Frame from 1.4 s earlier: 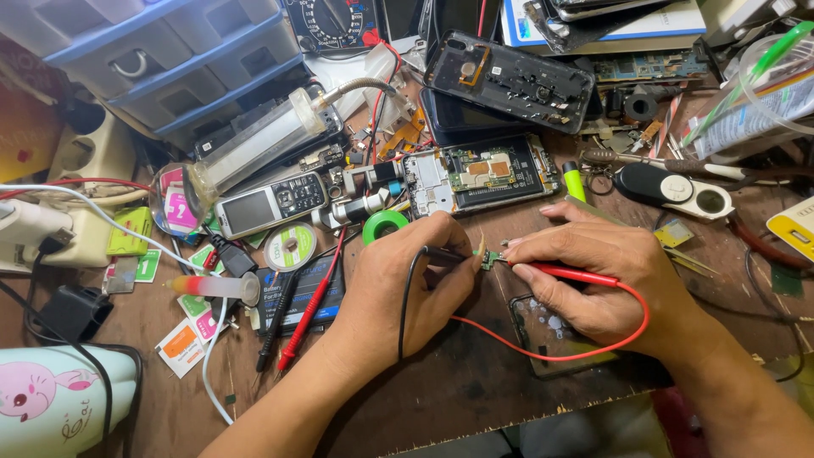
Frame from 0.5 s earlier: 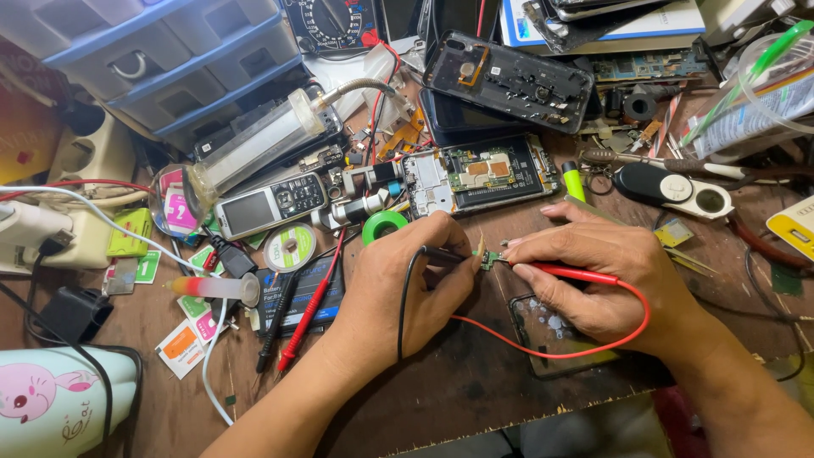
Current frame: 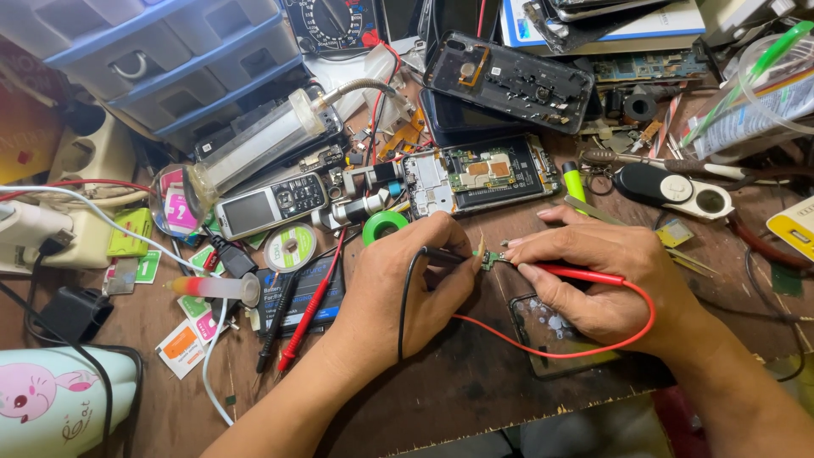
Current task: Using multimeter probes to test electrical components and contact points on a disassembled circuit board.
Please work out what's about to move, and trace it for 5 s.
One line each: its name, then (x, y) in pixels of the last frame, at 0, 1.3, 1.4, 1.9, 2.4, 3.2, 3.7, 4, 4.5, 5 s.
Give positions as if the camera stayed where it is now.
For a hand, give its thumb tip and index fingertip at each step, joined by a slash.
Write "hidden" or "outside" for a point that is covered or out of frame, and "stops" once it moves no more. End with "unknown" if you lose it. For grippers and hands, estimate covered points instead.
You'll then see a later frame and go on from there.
black multimeter probe: (448, 257) (449, 257) (449, 257) (466, 266) stops
left hand: (472, 261)/(457, 266) (474, 263)/(456, 265) (473, 263)/(455, 265) (495, 262)/(474, 269) stops

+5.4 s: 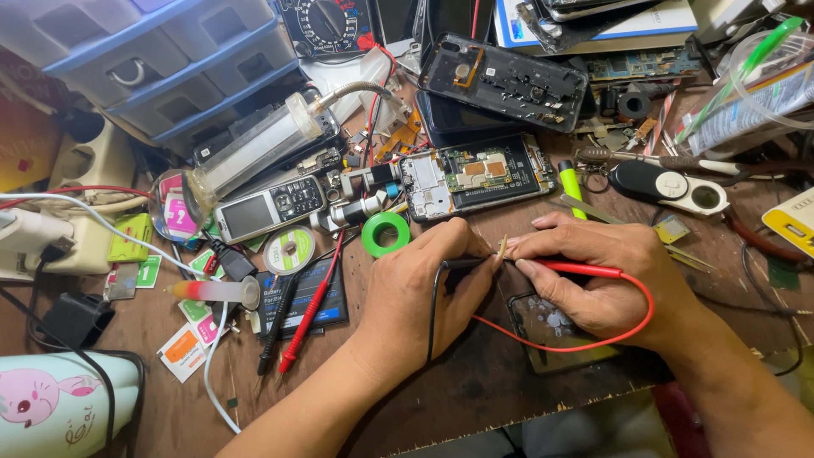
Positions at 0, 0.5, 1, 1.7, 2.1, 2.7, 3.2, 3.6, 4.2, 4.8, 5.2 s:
red multimeter probe: (574, 267) (573, 268) (569, 267) (577, 267) (576, 266) (575, 268) (580, 264) (600, 248) (619, 246) hidden hidden
black multimeter probe: (466, 262) (465, 262) (464, 261) (466, 262) (464, 261) (465, 262) (452, 255) (447, 247) (467, 253) (486, 260) (486, 260)
left hand: (493, 260)/(474, 267) (493, 258)/(474, 268) (495, 258)/(475, 265) (493, 259)/(474, 268) (492, 257)/(475, 266) (492, 258)/(475, 267) (488, 249)/(476, 255) (480, 246)/(465, 252) (480, 292)/(521, 290) (402, 215)/(439, 161) (433, 212)/(422, 211)
right hand: (526, 267)/(519, 253) (526, 267)/(518, 253) (524, 267)/(516, 253) (525, 266)/(517, 252) (528, 268)/(519, 252) (526, 268)/(519, 254) (532, 264)/(521, 250) (545, 246)/(539, 231) (635, 259)/(583, 240) (554, 226)/(532, 207) (483, 229)/(476, 218)

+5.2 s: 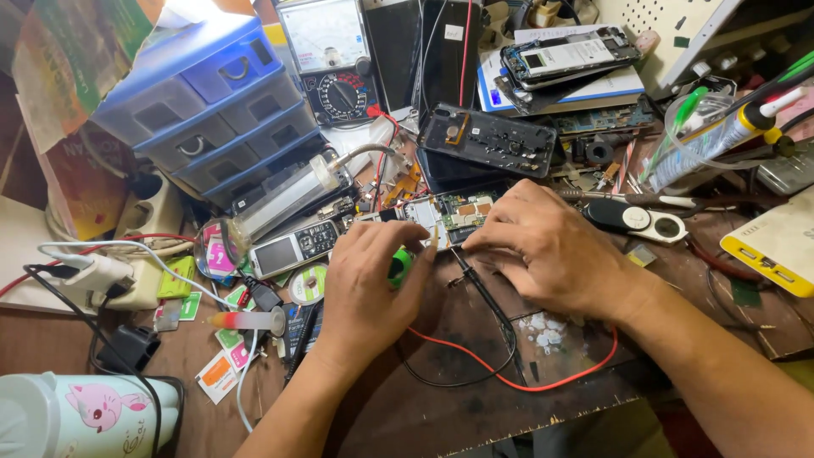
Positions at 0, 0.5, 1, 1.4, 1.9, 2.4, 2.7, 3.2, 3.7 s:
black multimeter probe: (481, 286) (481, 286) (471, 270) (499, 313) stops
green phone motherboard with copper shields: (471, 211) (465, 210) (468, 216) (482, 215) (474, 244) (466, 275) stops
left hand: (432, 246)/(423, 245) (448, 294)/(459, 282) (406, 259)/(434, 256) (456, 291)/(483, 289) (409, 244)/(429, 229) (427, 268)/(449, 248) (440, 265)/(466, 265) (439, 255)/(416, 196) (441, 261)/(422, 203)
right hand: (477, 260)/(470, 250) (486, 230)/(473, 201) (488, 233)/(479, 211) (504, 211)/(496, 210) (503, 233)/(490, 227) (480, 268)/(494, 263) (478, 261)/(467, 254) (496, 223)/(494, 217) (485, 226)/(482, 219)

